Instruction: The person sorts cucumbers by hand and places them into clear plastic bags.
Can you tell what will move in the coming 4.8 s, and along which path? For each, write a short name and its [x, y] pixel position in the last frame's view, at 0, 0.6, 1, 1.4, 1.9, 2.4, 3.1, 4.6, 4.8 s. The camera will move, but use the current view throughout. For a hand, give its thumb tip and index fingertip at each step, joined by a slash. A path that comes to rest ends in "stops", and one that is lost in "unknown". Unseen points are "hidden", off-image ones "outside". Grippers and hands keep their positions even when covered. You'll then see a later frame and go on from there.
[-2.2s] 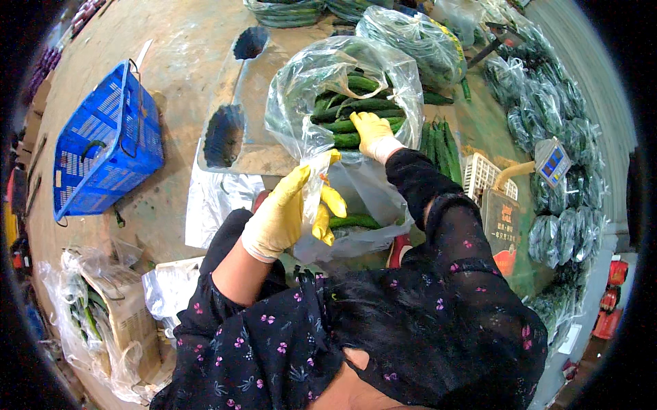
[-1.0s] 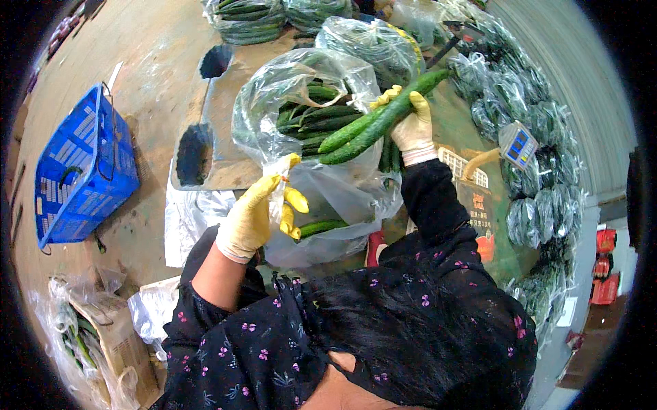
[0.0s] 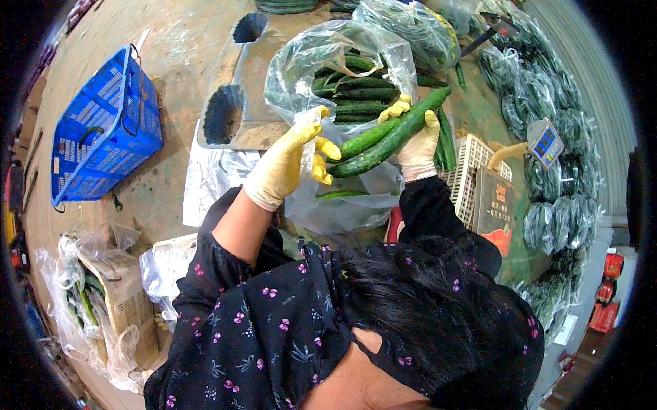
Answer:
thin clear plastic bag: [344, 195] [342, 208] [338, 209] [339, 208] [340, 209] [340, 208] [348, 196] stops
pair of green cucumbers: [382, 137] [312, 120] [303, 126] [300, 127] [304, 124] [306, 124] [302, 125] [404, 100] [395, 112]
left hand: [313, 125]/[329, 115] [334, 131]/[342, 129] [307, 114]/[319, 123] [305, 114]/[317, 123] [310, 116]/[322, 128] [321, 123]/[322, 126] [301, 111]/[314, 125] [317, 125]/[334, 112] [305, 115]/[327, 109]
right hand: [431, 113]/[407, 99] [327, 110]/[325, 86] [359, 139]/[335, 138] [341, 153]/[335, 147] [359, 129]/[335, 152] [348, 153]/[338, 151] [392, 131]/[382, 110] [405, 137]/[378, 101] [373, 141]/[363, 115]

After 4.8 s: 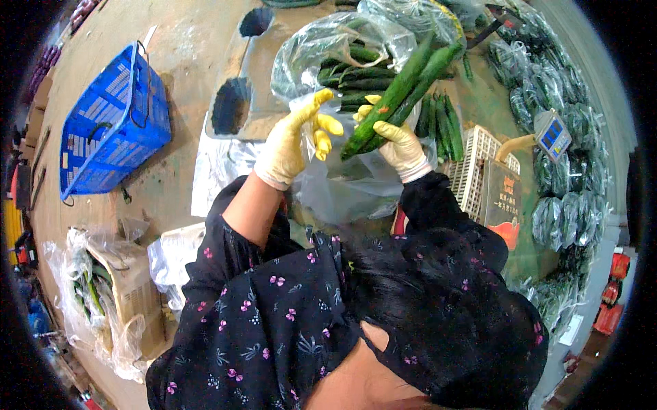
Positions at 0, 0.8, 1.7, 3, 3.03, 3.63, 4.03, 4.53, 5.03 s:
thin clear plastic bag: [347, 184] [363, 176] [353, 157] [341, 196] [340, 197] [345, 200] [362, 202] [366, 192] [360, 200]
pair of green cucumbers: [398, 99] [367, 178] hidden hidden hidden hidden hidden hidden hidden
pair of dark green cucumbers: hidden hidden hidden [344, 92] [342, 92] [355, 102] [375, 122] [393, 121] [376, 129]
thick dark green cucumber: hidden hidden hidden [333, 114] [330, 114] [328, 118] [351, 130] [362, 133] [370, 140]
left hand: [309, 103]/[331, 97] [302, 99]/[339, 104] [316, 110]/[340, 110] [340, 101]/[350, 91] [338, 101]/[349, 91] [340, 119]/[351, 95] [370, 139]/[376, 119] [383, 167]/[384, 113] [382, 167]/[378, 133]
right hand: [377, 128]/[367, 103] [414, 188]/[411, 171] [361, 80]/[359, 75] [401, 148]/[395, 135] [400, 149]/[394, 136] [384, 167]/[376, 154] [392, 141]/[395, 124] [381, 142]/[393, 109] [409, 88]/[396, 84]

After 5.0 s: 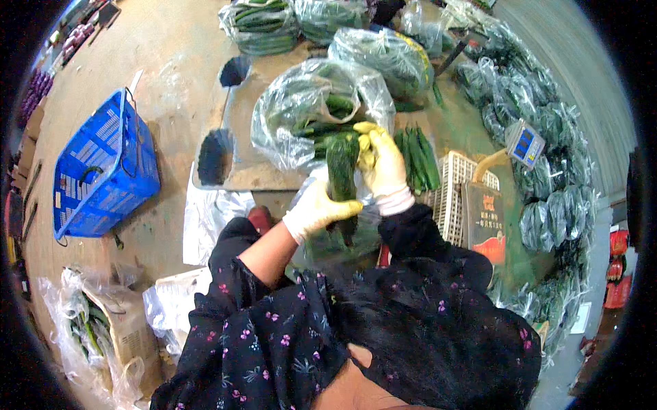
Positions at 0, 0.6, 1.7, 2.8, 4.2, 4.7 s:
thin clear plastic bag: [339, 241] [343, 231] [347, 227] [337, 220] stops
pair of dark green cucumbers: [347, 174] [347, 169] [349, 173] [384, 178] [380, 187] [366, 150]
thick dark green cucumber: [342, 184] [336, 184] [341, 188] [292, 191] [303, 197] [307, 189]
left hand: [356, 209]/[350, 177] [349, 199]/[340, 168] [355, 209]/[348, 165] [297, 177]/[311, 163] [310, 187]/[319, 168] [320, 184]/[320, 168]
right hand: [374, 131]/[362, 130] [347, 176]/[350, 153] [355, 151]/[350, 142] [398, 146]/[380, 145] [394, 172]/[383, 160] [407, 124]/[399, 125]

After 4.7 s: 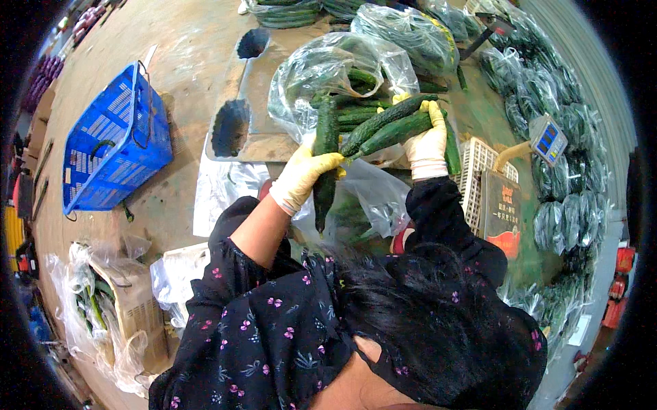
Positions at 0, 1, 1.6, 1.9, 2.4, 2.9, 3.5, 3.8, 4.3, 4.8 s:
thin clear plastic bag: [359, 200] [356, 205] [353, 201] [361, 204] [370, 196] [361, 206] [365, 197] [364, 189] [331, 208] [363, 170]
pair of dark green cucumbers: [390, 126] [355, 135] [390, 139] [390, 136] [327, 185] [327, 183] [368, 197] hidden hidden hidden
thick dark green cucumber: [325, 162] [328, 159] [318, 164] [324, 174] [300, 169] [300, 169] [316, 159] [324, 160] [325, 149] [288, 100]
left hand: [340, 157]/[341, 141] [343, 142]/[346, 135] [319, 132]/[340, 134] [324, 143]/[348, 135] [279, 120]/[312, 128] [282, 121]/[320, 127] [301, 127]/[330, 128] [308, 135]/[328, 129] [311, 132]/[320, 128] [342, 123]/[357, 133]
right hand: [435, 103]/[426, 103] [353, 150]/[360, 135] [385, 125]/[385, 113] [411, 109]/[404, 104] [324, 187]/[322, 174] [324, 196]/[325, 182] [416, 190]/[413, 185] [399, 162]/[393, 160] [345, 186]/[332, 182] [330, 101]/[324, 105]

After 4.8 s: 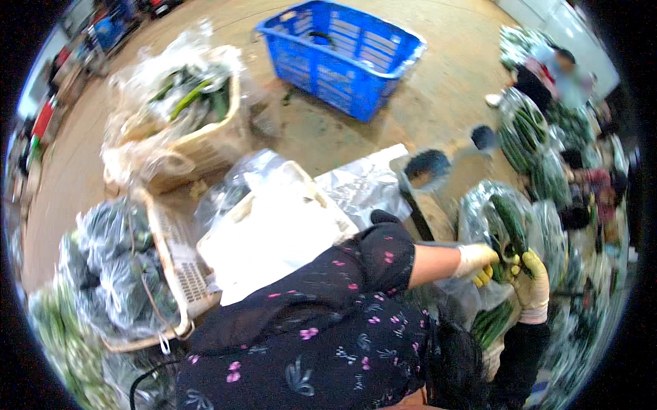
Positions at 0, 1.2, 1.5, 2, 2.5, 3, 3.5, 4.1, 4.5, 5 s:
thin clear plastic bag: [472, 292] [459, 296] [461, 296] [468, 295] [471, 291] [464, 284] [470, 284] [473, 296] [458, 302] [454, 301]
straight green cucumber: hidden hidden hidden hidden hidden hidden hidden [506, 235] [533, 273] [513, 271]
slender curved cucumber: hidden hidden hidden hidden hidden hidden hidden [506, 243] [525, 288] [502, 287]
left hand: [496, 259]/[492, 272] [480, 277]/[477, 284] [479, 280]/[476, 285] [477, 284]/[474, 290] [478, 283]/[474, 288] [477, 284]/[474, 289] [477, 281]/[475, 287] [481, 277]/[479, 281] [480, 258]/[479, 255] [491, 267]/[490, 274]
right hand: [526, 254]/[520, 251] [498, 254]/[496, 250] [485, 261]/[489, 258] [478, 290]/[477, 285] [484, 269]/[489, 279] [467, 256]/[479, 248] [465, 263]/[472, 252] [499, 253]/[507, 244] [550, 283]/[546, 258] [535, 281]/[525, 254]

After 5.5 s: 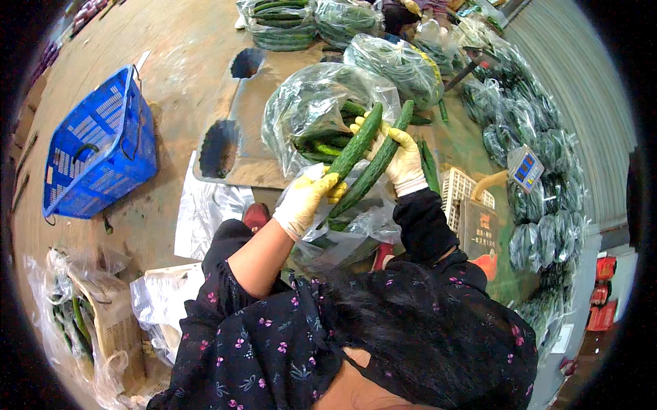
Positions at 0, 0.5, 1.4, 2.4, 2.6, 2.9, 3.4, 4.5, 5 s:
thin clear plastic bag: [347, 234] [349, 232] [358, 223] [362, 231] [364, 234] [371, 235] [373, 240] [407, 256] [353, 245]
straight green cucumber: [355, 147] [352, 141] [341, 141] [359, 151] [364, 151] [367, 153] [350, 165] [415, 181] [355, 184]
slender curved cucumber: [378, 164] [405, 156] [475, 160] [518, 283] [500, 324] [484, 320] [463, 290] hidden hidden
left hand: [336, 176]/[343, 174] [328, 170]/[335, 170] [316, 166]/[324, 168] [330, 162]/[339, 166] [335, 162]/[344, 166] [337, 166]/[347, 173] [318, 186]/[329, 188] [375, 209]/[386, 210] [320, 220]/[336, 215]
right hand: [396, 130]/[373, 112] [400, 137]/[393, 131] [488, 150]/[485, 147] [531, 305]/[526, 298] [508, 339]/[505, 335] [491, 335]/[490, 333] [450, 292]/[459, 283] [430, 249]/[422, 239] [400, 256]/[398, 253]

